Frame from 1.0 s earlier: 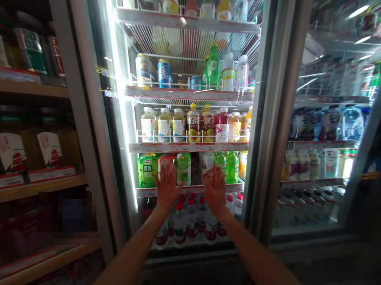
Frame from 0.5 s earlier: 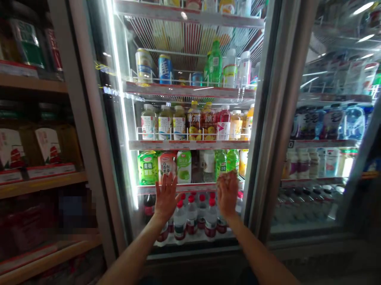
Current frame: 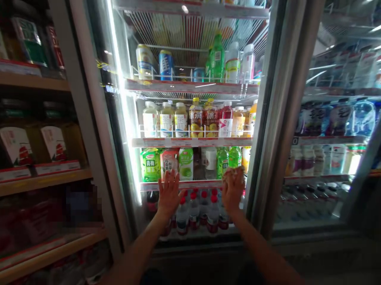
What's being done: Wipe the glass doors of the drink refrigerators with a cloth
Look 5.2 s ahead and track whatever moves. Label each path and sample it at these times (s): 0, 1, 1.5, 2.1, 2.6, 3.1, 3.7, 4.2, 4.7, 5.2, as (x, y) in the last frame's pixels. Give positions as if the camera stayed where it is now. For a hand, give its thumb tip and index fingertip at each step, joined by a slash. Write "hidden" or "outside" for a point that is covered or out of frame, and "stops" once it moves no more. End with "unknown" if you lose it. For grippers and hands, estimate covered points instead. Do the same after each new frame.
small pale crumpled cloth: (234, 174) (227, 177) (212, 167) (198, 164) (205, 160) (203, 156) (207, 152) (221, 141) (224, 137) (220, 139)
left hand: (184, 187)/(178, 173) (186, 188)/(179, 173) (182, 180)/(176, 166) (178, 179)/(171, 164) (175, 179)/(171, 165) (182, 166)/(175, 150) (176, 165)/(173, 151) (173, 160)/(167, 144) (170, 156)/(164, 141) (174, 154)/(166, 137)
right hand: (224, 184)/(224, 174) (222, 186)/(219, 177) (211, 178)/(206, 169) (203, 176)/(196, 169) (210, 166)/(203, 160) (209, 166)/(201, 158) (212, 157)/(206, 149) (221, 148)/(216, 140) (224, 145)/(222, 133) (219, 147)/(214, 139)

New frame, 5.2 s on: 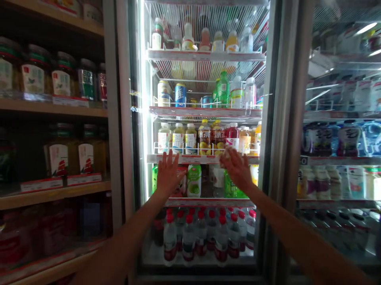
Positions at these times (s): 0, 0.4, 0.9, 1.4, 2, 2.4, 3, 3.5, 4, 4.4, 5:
small pale crumpled cloth: (227, 158) (206, 167) (195, 169) (217, 158) (236, 148) (218, 156) (263, 144) (246, 133) (237, 125) (221, 131) (237, 125)
left hand: (185, 170)/(178, 154) (184, 170)/(178, 155) (184, 172)/(179, 156) (184, 173)/(179, 157) (184, 173)/(179, 157) (184, 170)/(181, 155) (192, 168)/(186, 150) (183, 157)/(174, 142) (180, 162)/(175, 146) stops
right hand: (227, 165)/(222, 157) (212, 173)/(204, 165) (206, 173)/(196, 166) (224, 164)/(216, 155) (236, 157)/(231, 147) (223, 163)/(215, 154) (252, 151)/(253, 141) (238, 140)/(239, 127) (231, 131)/(232, 115) (221, 142)/(216, 130) (230, 130)/(230, 118)

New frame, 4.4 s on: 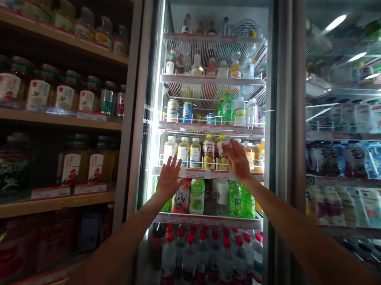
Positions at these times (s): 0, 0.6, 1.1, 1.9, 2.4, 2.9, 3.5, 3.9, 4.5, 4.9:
small pale crumpled cloth: (226, 147) (241, 142) (202, 160) (204, 154) (156, 143) (149, 138) (169, 133) (164, 136) (157, 141) (176, 158)
left hand: (185, 176)/(181, 160) (186, 177)/(181, 160) (199, 166)/(198, 153) (203, 159)/(210, 153) (166, 151)/(162, 141) (160, 145)/(156, 135) (173, 142)/(171, 131) unknown
right hand: (226, 157)/(221, 146) (235, 147)/(235, 135) (203, 171)/(206, 155) (225, 174)/(221, 163) stops

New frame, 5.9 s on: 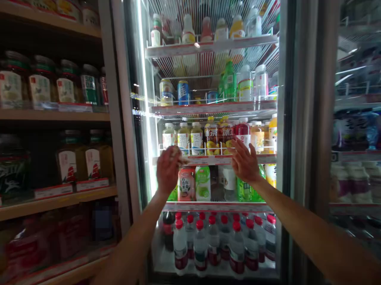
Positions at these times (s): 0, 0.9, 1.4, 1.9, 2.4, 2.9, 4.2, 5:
small pale crumpled cloth: (177, 158) (202, 173) (204, 185) (198, 182) (193, 163) (204, 146) (190, 124) (210, 123)
left hand: (179, 165)/(182, 154) (193, 179)/(200, 170) (197, 191)/(204, 182) (191, 187)/(197, 177) (189, 171)/(193, 159) (199, 155)/(204, 143) (191, 133)/(192, 118) (209, 136)/(206, 116)
right hand: (232, 158)/(227, 148) (233, 159)/(227, 148) (233, 161)/(228, 149) (233, 161)/(228, 150) (233, 161)/(228, 151) (233, 161)/(229, 149) (233, 161)/(231, 148) (211, 141)/(210, 121)

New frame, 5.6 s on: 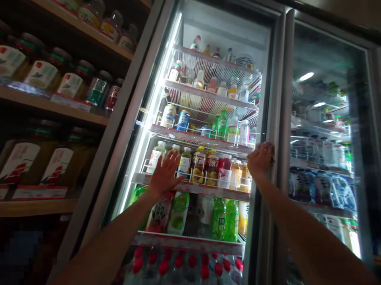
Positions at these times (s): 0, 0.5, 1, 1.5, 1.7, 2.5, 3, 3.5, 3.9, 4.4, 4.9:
small pale crumpled cloth: (266, 150) (266, 157) (259, 182) (258, 208) (223, 208) (242, 239) (241, 236) (203, 224) (214, 205) (210, 217) (248, 225)
left hand: (184, 175)/(181, 156) (184, 175)/(181, 156) (182, 177)/(180, 160) (178, 199)/(179, 182) (179, 202)/(179, 185) (165, 236)/(168, 219) (164, 240)/(166, 220) stops
right hand: (251, 150)/(253, 139) (249, 159)/(250, 147) (242, 190)/(244, 176) (237, 214)/(240, 200) (216, 222)/(215, 207) (221, 249)/(220, 232) (220, 244)/(220, 229) (207, 234)/(208, 217) (211, 214)/(209, 202) (210, 236)/(210, 217) (235, 232)/(240, 216)

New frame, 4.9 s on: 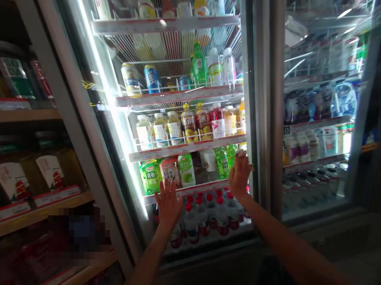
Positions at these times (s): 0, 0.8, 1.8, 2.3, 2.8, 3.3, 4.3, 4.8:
small pale crumpled cloth: (243, 160) (223, 162) (176, 173) (134, 173) (159, 170) (194, 157) (229, 147) (252, 140)
left hand: (179, 193)/(173, 181) (176, 195)/(173, 182) (148, 205)/(141, 192) (128, 215)/(117, 201) (128, 208)/(121, 194) (163, 188)/(158, 174) (187, 177)/(187, 162) (189, 180)/(190, 164)
right hand: (234, 169)/(236, 155) (219, 175)/(215, 161) (178, 185)/(166, 176) (142, 189)/(125, 182) (167, 184)/(151, 177) (197, 173)/(186, 162) (228, 162)/(221, 150) (247, 155)/(247, 141)

